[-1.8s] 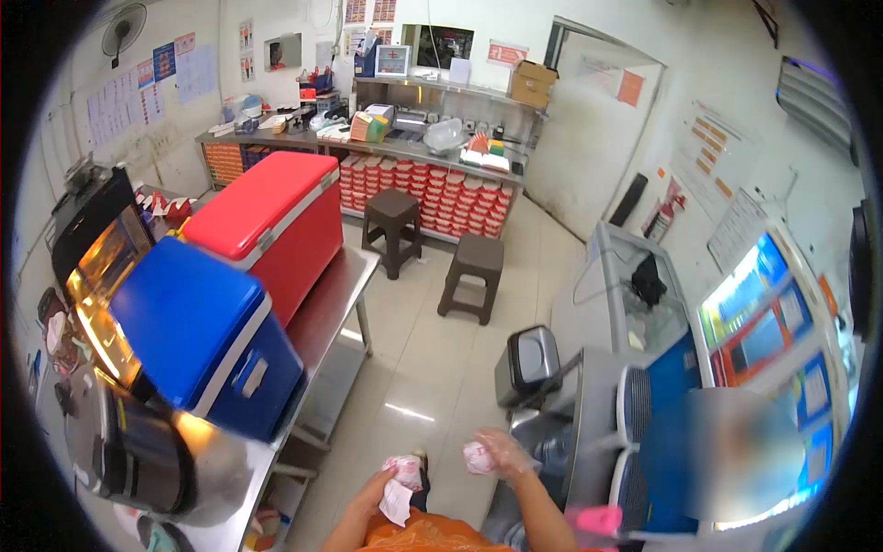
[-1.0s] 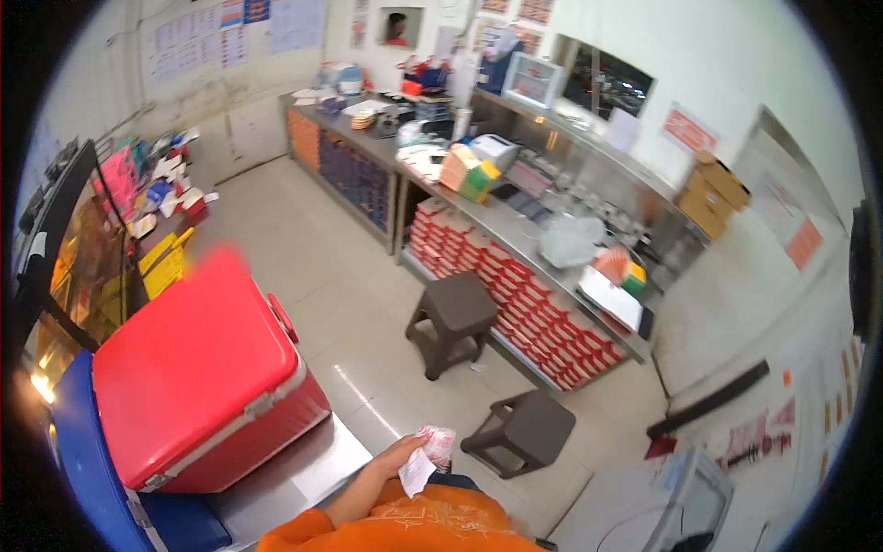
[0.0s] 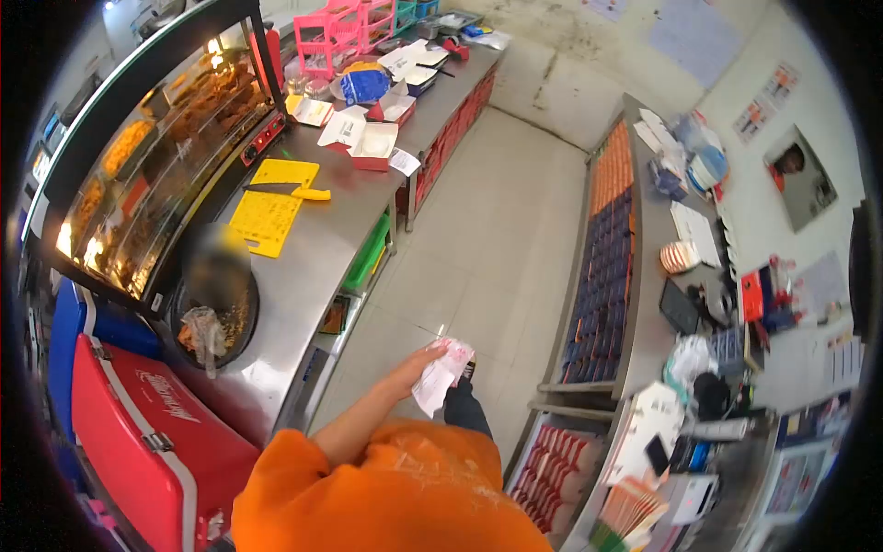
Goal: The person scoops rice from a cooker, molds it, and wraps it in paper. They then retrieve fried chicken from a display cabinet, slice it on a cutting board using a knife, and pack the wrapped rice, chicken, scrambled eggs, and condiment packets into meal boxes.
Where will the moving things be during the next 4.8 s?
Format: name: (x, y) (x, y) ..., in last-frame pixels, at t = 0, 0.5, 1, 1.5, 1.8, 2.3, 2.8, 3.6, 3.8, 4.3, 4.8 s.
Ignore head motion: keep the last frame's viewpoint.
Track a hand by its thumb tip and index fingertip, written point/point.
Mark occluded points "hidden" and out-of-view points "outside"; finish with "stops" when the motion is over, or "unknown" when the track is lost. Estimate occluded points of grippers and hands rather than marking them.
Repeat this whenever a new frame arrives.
paper-wrapped rice ball: (492, 376) (535, 181) (410, 77) (408, 73) (408, 73) (408, 73) (408, 73) hidden hidden hidden hidden
paper-wrapped rice ball: (453, 355) (444, 181) (429, 107) (425, 47) (426, 69) (424, 52) (424, 52) hidden hidden hidden hidden
white order receipt: (433, 388) (449, 205) (444, 117) (439, 53) (444, 80) (421, 87) (426, 96) (426, 97) (426, 97) (426, 97) hidden
left hand: (444, 347)/(456, 355) (434, 180)/(446, 183) (424, 106)/(420, 112) (438, 48)/(413, 54) (434, 76)/(423, 78) (435, 89)/(421, 86) (423, 98)/(422, 105) (412, 141)/(396, 148) (410, 145)/(394, 151) (422, 145)/(414, 148) (312, 222)/(316, 225)
right hand: (500, 463)/(504, 464) (531, 174)/(533, 179) (400, 76)/(402, 77) (422, 41)/(420, 49) (426, 64)/(423, 62) (425, 77)/(423, 79) (423, 72)/(420, 73) (384, 129)/(387, 124) (383, 131)/(385, 125) (385, 120)/(390, 117) (195, 218)/(179, 206)

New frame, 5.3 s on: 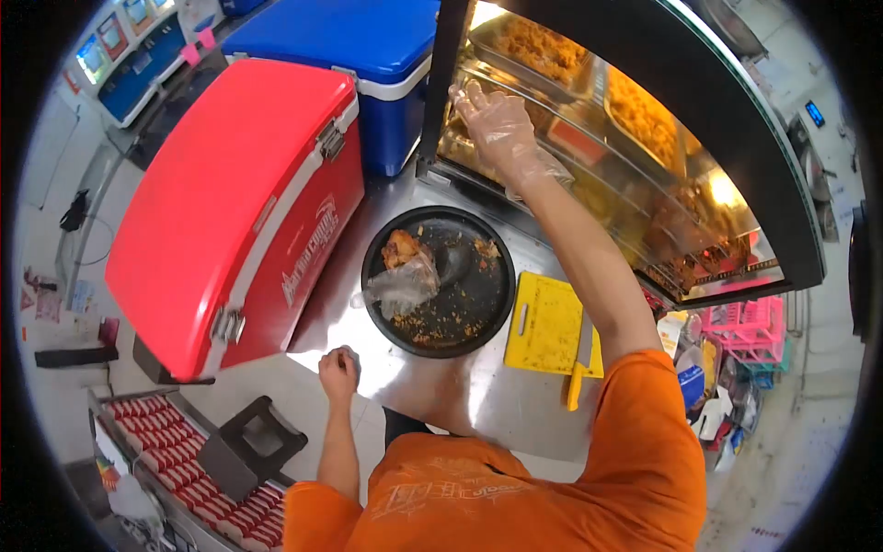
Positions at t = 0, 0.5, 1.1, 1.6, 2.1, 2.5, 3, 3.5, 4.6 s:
sliding glass cabinet door: (531, 131) (588, 169) (677, 234) stops
fried chicken piece: hidden hidden hidden hidden hidden (520, 125) (533, 301) stops
fried chicken piece: hidden hidden hidden hidden hidden (494, 118) (425, 251) (445, 218) hidden
left hand: (345, 355)/(344, 354) (341, 341)/(338, 342) (342, 335)/(339, 337) (339, 337)/(338, 341) (343, 331)/(337, 338) (339, 334)/(338, 335) (339, 335)/(337, 335) (341, 340)/(338, 336) (343, 340)/(339, 345)
right hand: (480, 127)/(459, 92) (518, 135)/(517, 128) (603, 211)/(613, 187) (522, 85)/(532, 75) (540, 97)/(548, 83) (517, 140)/(530, 119) (527, 285)/(557, 283) (427, 204)/(446, 192) (474, 146)/(474, 127)

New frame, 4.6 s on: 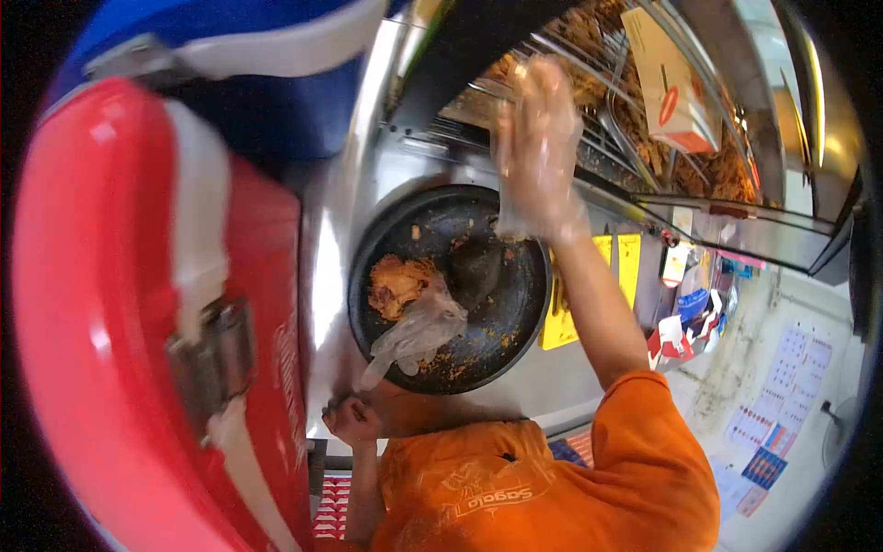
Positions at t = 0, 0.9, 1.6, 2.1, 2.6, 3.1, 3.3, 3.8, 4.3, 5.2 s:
fried chicken piece: (559, 293) (559, 293) (543, 328) (493, 351) stops
fried chicken piece: hidden (526, 167) (488, 286) (488, 286) (488, 286) (488, 286) (488, 286) (488, 286) (488, 286) (655, 371)
black stone pestle: (476, 266) (476, 266) (467, 269) (460, 270) (446, 243) (492, 264) (490, 277) (499, 335) (511, 272) (491, 218)
left hand: (361, 401)/(357, 404) (358, 400)/(356, 403) (381, 412)/(383, 409) (447, 368)/(430, 355) (356, 400)/(351, 399) (356, 400)/(350, 399) (355, 400)/(351, 401) (357, 404)/(353, 405) (358, 402)/(353, 402) (343, 422)/(337, 419)
right hand: (512, 105)/(516, 69) (555, 221)/(572, 206) (552, 351)/(557, 331) (458, 313)/(479, 252) (460, 279)/(441, 251) (521, 295)/(514, 255) (516, 306)/(515, 272) (515, 361)/(511, 332) (515, 320)/(507, 294) (661, 383)/(665, 367)

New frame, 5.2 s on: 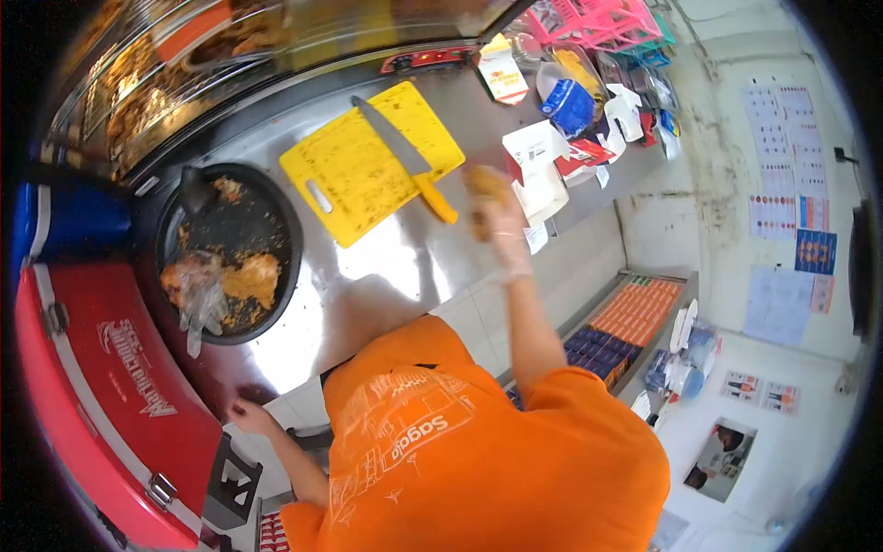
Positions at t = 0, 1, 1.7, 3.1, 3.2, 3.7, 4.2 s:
fried chicken piece: (252, 279) (237, 286) (564, 206) (577, 166) stops
fried chicken piece: (484, 190) (536, 192) stops
left hand: (233, 399)/(233, 399) (327, 411)/(326, 408) (345, 381)/(349, 382) (543, 243)/(540, 228) (541, 245)/(540, 228) (614, 165)/(614, 159) (618, 126)/(607, 122)
right hand: (481, 197)/(479, 177) (254, 294)/(230, 256) (555, 204)/(551, 189) (593, 182)/(590, 180) (610, 172)/(607, 171) (617, 100)/(619, 103) (599, 102)/(601, 97)

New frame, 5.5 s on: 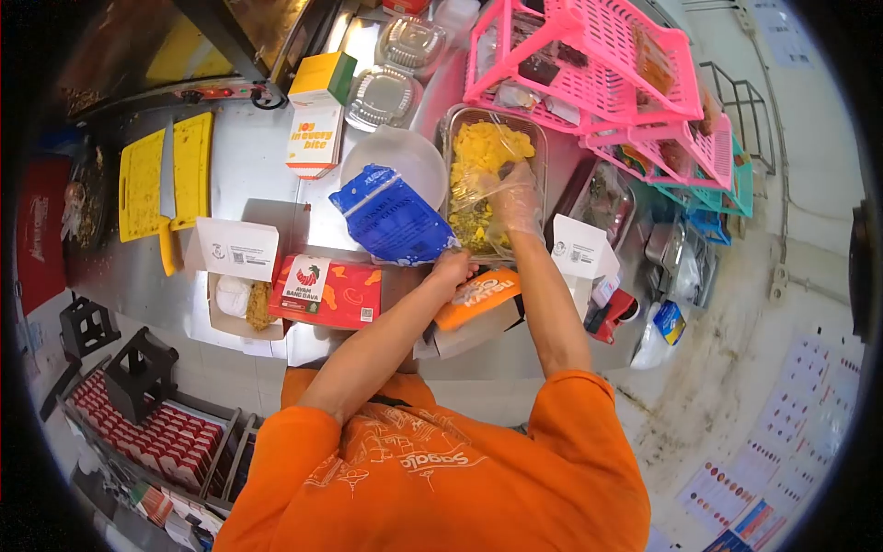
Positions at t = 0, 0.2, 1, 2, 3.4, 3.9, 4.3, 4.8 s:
red printed meal box: (328, 291) (328, 291) (340, 290) (356, 298) stops
black serving spoon: (505, 171) (500, 183) (507, 223) (503, 230) (499, 219) (234, 279) (478, 220) (480, 217)
left hand: (468, 249)/(472, 263) (472, 249)/(474, 263) (303, 306)/(304, 277) (414, 367)/(418, 337) (238, 344)/(219, 304) (228, 344)/(209, 321) (229, 381)/(229, 373) (298, 407)/(300, 406)
right hand: (497, 176)/(516, 166) (487, 194)/(509, 176) (489, 220)/(488, 243) (502, 252)/(505, 246) (465, 233)/(471, 237) (210, 312)/(224, 277) (429, 268)/(443, 256) (616, 202)/(620, 197)

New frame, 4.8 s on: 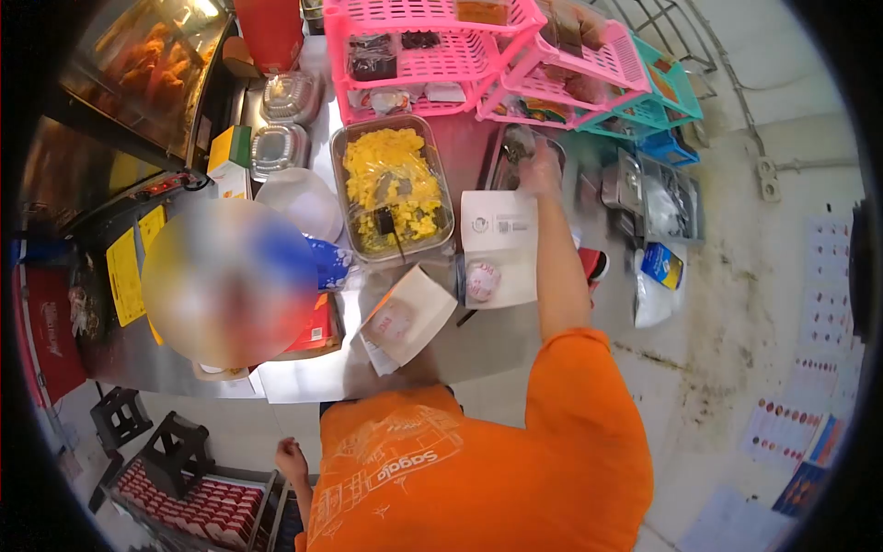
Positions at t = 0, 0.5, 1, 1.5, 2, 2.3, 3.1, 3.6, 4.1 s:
red printed meal box: (315, 331) (315, 331) (315, 331) (294, 325) (292, 328) (292, 328) (292, 328) (292, 328) (283, 327)
green condiment packet: hidden hidden (307, 409) (201, 364) (197, 360) (197, 360) hidden hidden hidden
green condiment packet: hidden (510, 156) (309, 418) (253, 367) hidden hidden hidden hidden hidden
red-brown sauce packet: hidden hidden hidden hidden hidden hidden (591, 102) (427, 334) (196, 378)
red-brown sauce packet: hidden hidden hidden hidden hidden hidden (598, 100) (452, 311) (265, 342)
left hand: (289, 441)/(291, 440) (313, 457)/(315, 458) (299, 414)/(295, 397) (204, 388)/(194, 375) (345, 466)/(342, 459) (362, 410)/(361, 410) (379, 376)/(380, 381) (444, 334)/(427, 315) (213, 380)/(201, 369)
right hand: (522, 155)/(528, 149) (509, 152)/(516, 148) (303, 420)/(294, 406) (256, 374)/(251, 345) (334, 348)/(360, 321) (540, 167)/(539, 166) (604, 93)/(604, 88) (455, 298)/(447, 299) (287, 363)/(273, 350)

